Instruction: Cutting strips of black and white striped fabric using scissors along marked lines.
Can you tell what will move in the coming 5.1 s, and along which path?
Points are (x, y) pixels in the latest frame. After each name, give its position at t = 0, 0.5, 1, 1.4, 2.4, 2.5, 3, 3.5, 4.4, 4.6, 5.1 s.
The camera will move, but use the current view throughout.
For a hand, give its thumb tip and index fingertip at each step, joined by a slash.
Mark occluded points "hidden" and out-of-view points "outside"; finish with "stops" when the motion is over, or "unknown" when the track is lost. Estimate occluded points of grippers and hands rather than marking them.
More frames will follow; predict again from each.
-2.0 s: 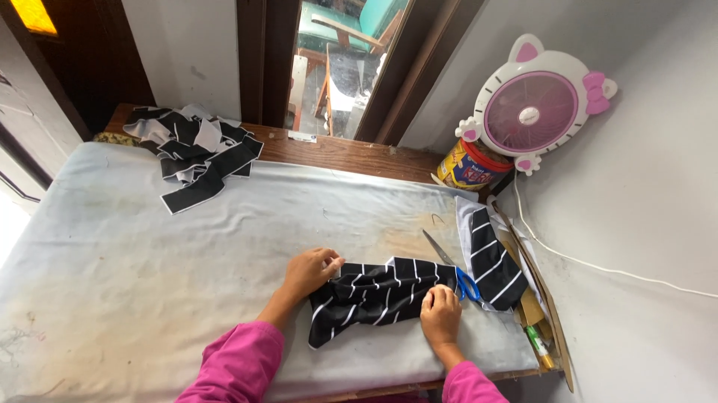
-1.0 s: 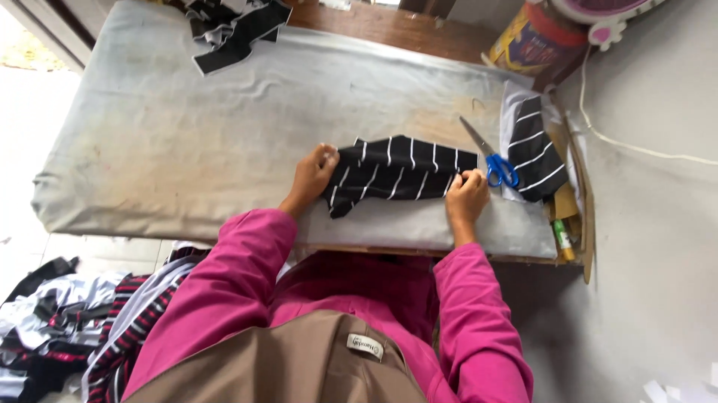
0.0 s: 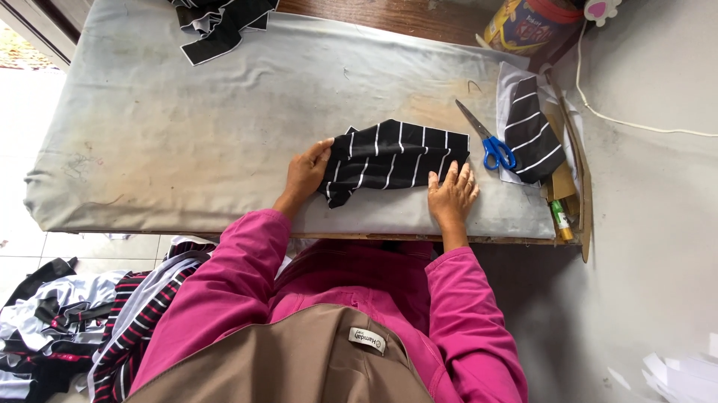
black fabric panel with white stripes: (393, 157) (413, 151) (387, 162) (398, 167) (401, 165) (400, 164) (398, 164) (398, 166) (397, 163) (397, 164) (354, 152)
left hand: (329, 153)/(334, 141) (350, 174)/(360, 164) (338, 163)/(341, 148) (349, 180)/(347, 174) (352, 187)/(349, 179) (352, 187)/(349, 179) (351, 181)/(350, 178) (353, 180)/(349, 180) (351, 176)/(349, 178) (353, 181)/(350, 179) (303, 104)/(304, 108)
right hand: (431, 175)/(455, 164) (386, 169)/(381, 154) (398, 164)/(395, 155) (426, 192)/(429, 191) (416, 191)/(420, 190) (415, 191)/(420, 190) (416, 191)/(420, 186) (414, 191)/(418, 187) (414, 189)/(418, 186) (413, 188)/(418, 186) (388, 166)/(402, 173)

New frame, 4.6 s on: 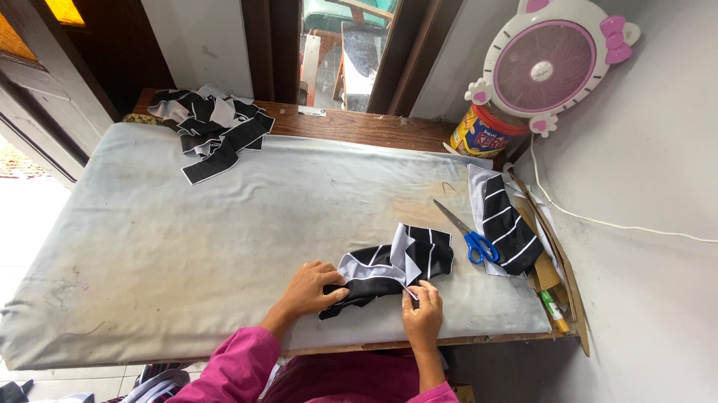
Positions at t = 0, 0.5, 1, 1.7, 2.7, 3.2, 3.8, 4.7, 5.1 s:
black fabric panel with white stripes: (387, 269) (347, 269) (354, 255) stops
left hand: (346, 291)/(343, 288) (298, 228)/(299, 231) (315, 209)/(314, 195) (316, 244)/(307, 221) (301, 257)/(291, 234) (300, 259)/(290, 232) (300, 259)/(290, 233) (308, 306)/(297, 278) (288, 231)/(277, 220)
right hand: (406, 292)/(410, 289) (380, 282)/(394, 289) (404, 214)/(412, 205) (369, 258)/(380, 236) (376, 279)/(384, 255) (377, 279)/(383, 255) (381, 277)/(391, 253) (412, 291)/(426, 288) (422, 246)/(425, 249)

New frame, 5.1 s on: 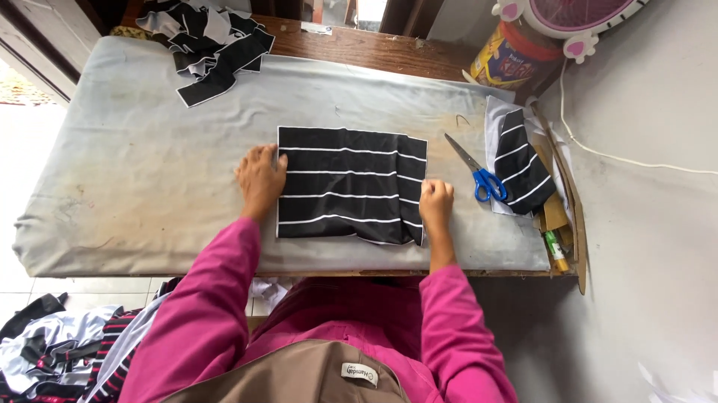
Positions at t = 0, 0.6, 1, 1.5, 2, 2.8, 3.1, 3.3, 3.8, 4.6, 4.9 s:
black fabric panel with white stripes: (350, 185) (346, 181) (357, 204) (396, 191) (348, 184) (337, 142) (343, 142) (344, 148) (345, 162) stops
blue-handled scissors: (477, 170) (477, 170) (477, 170) (477, 170) (477, 170) (477, 170) (477, 170) (477, 170) (477, 170) (456, 213) (412, 288)
left hand: (286, 159)/(275, 147) (287, 145)/(278, 132) (353, 158)/(354, 107) (318, 180)/(316, 177) (288, 127)/(287, 117) (295, 223)/(296, 209) (288, 217)/(291, 216) (284, 218)/(289, 218) (286, 236)/(273, 238) (385, 227)/(382, 203) (381, 222)/(380, 198)
right hand: (426, 182)/(429, 185) (377, 156)/(380, 148) (355, 162)/(355, 145) (547, 150)/(548, 145) (435, 118)/(435, 117) (393, 192)/(386, 179) (420, 203)/(418, 196) (424, 210)/(420, 205) (441, 221)/(443, 225) (461, 241)/(455, 240) (423, 313)/(411, 322)

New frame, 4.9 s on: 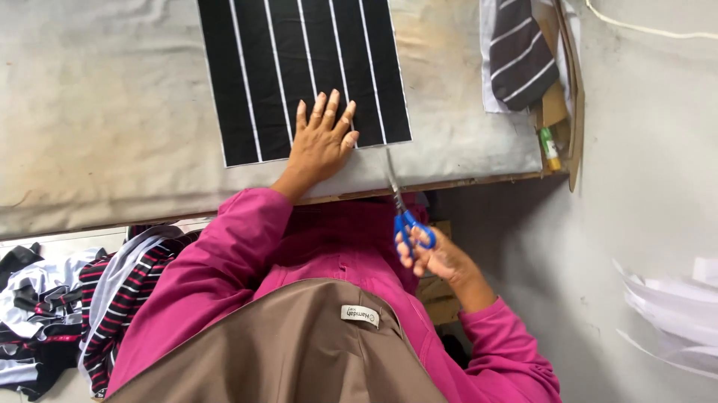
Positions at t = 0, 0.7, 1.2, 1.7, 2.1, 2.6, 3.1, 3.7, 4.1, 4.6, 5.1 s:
blue-handled scissors: (399, 206) (399, 194) (397, 194) (409, 208) (407, 191) (402, 185) (400, 185) (397, 178) (392, 166) (389, 155) (386, 140)
left hand: (358, 133)/(355, 104) (354, 131)/(353, 106) (361, 149)/(368, 123) (364, 151)/(373, 127) (364, 150)/(369, 123) (364, 150)/(368, 122) (363, 149)/(367, 121) (360, 151)/(363, 118) stops
right hand: (411, 229)/(400, 238) (408, 211)/(392, 229) (404, 213)/(382, 230) (416, 220)/(394, 242) (403, 202)/(382, 220) (393, 199)/(388, 213) (390, 201)/(390, 215) (388, 192)/(388, 207) (386, 177)/(384, 195) (383, 165)/(383, 185) (381, 149)/(381, 170)

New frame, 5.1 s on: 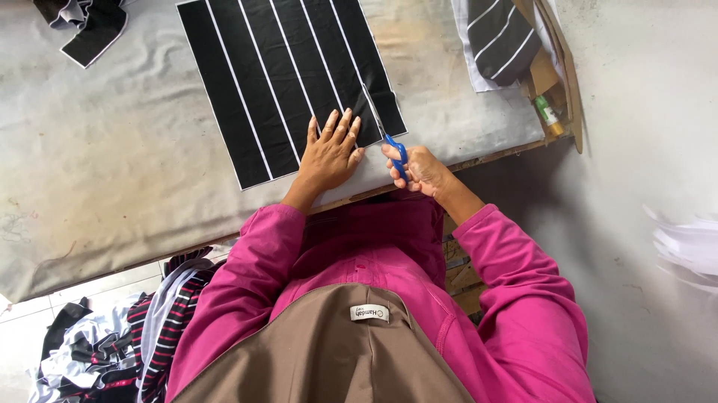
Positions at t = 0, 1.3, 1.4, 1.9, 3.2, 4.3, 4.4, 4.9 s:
blue-handled scissors: (385, 133) (375, 113) (374, 111) (369, 94) (359, 62) (347, 38) (342, 28) (336, 10)
left hand: (364, 150)/(360, 119) (353, 127)/(351, 96) (339, 91)/(334, 60) (317, 61)/(300, 35) (317, 58)/(302, 31) (329, 59)/(313, 32) unknown
right hand: (382, 144)/(387, 164) (372, 124)/(382, 142) (370, 120)/(379, 141) (368, 108)/(375, 126) (356, 72)/(364, 94) (343, 47)/(353, 70) (340, 38)/(349, 65) (331, 19)/(341, 49)

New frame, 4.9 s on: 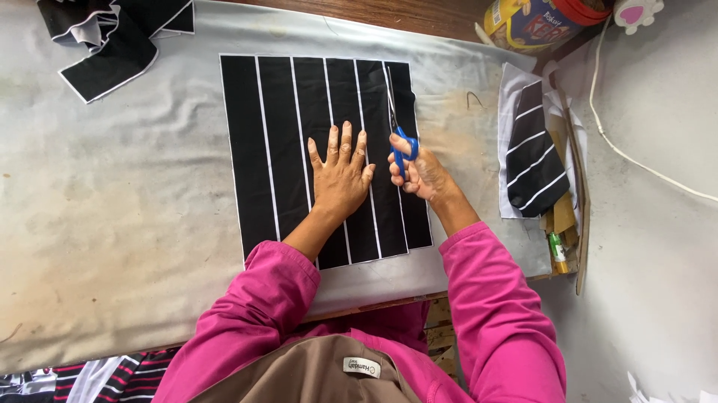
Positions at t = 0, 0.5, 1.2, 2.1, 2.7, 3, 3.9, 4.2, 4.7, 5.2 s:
blue-handled scissors: (396, 124) (394, 107) (396, 103) (474, 104) (475, 110) (423, 208) (395, 317) (397, 313) (391, 306) (386, 303)
narrow black fabric strip: hidden (414, 183) (414, 183) (409, 167) (248, 51) hidden hidden hidden hidden hidden
right hand: (390, 134)/(388, 159) (390, 118)/(388, 143) (394, 112)/(394, 132) (472, 117)/(451, 127) (470, 124)/(451, 135) (445, 233)/(415, 233) (405, 357)/(391, 362) (404, 348)/(389, 353) (393, 340)/(380, 343) (386, 333)/(382, 339)

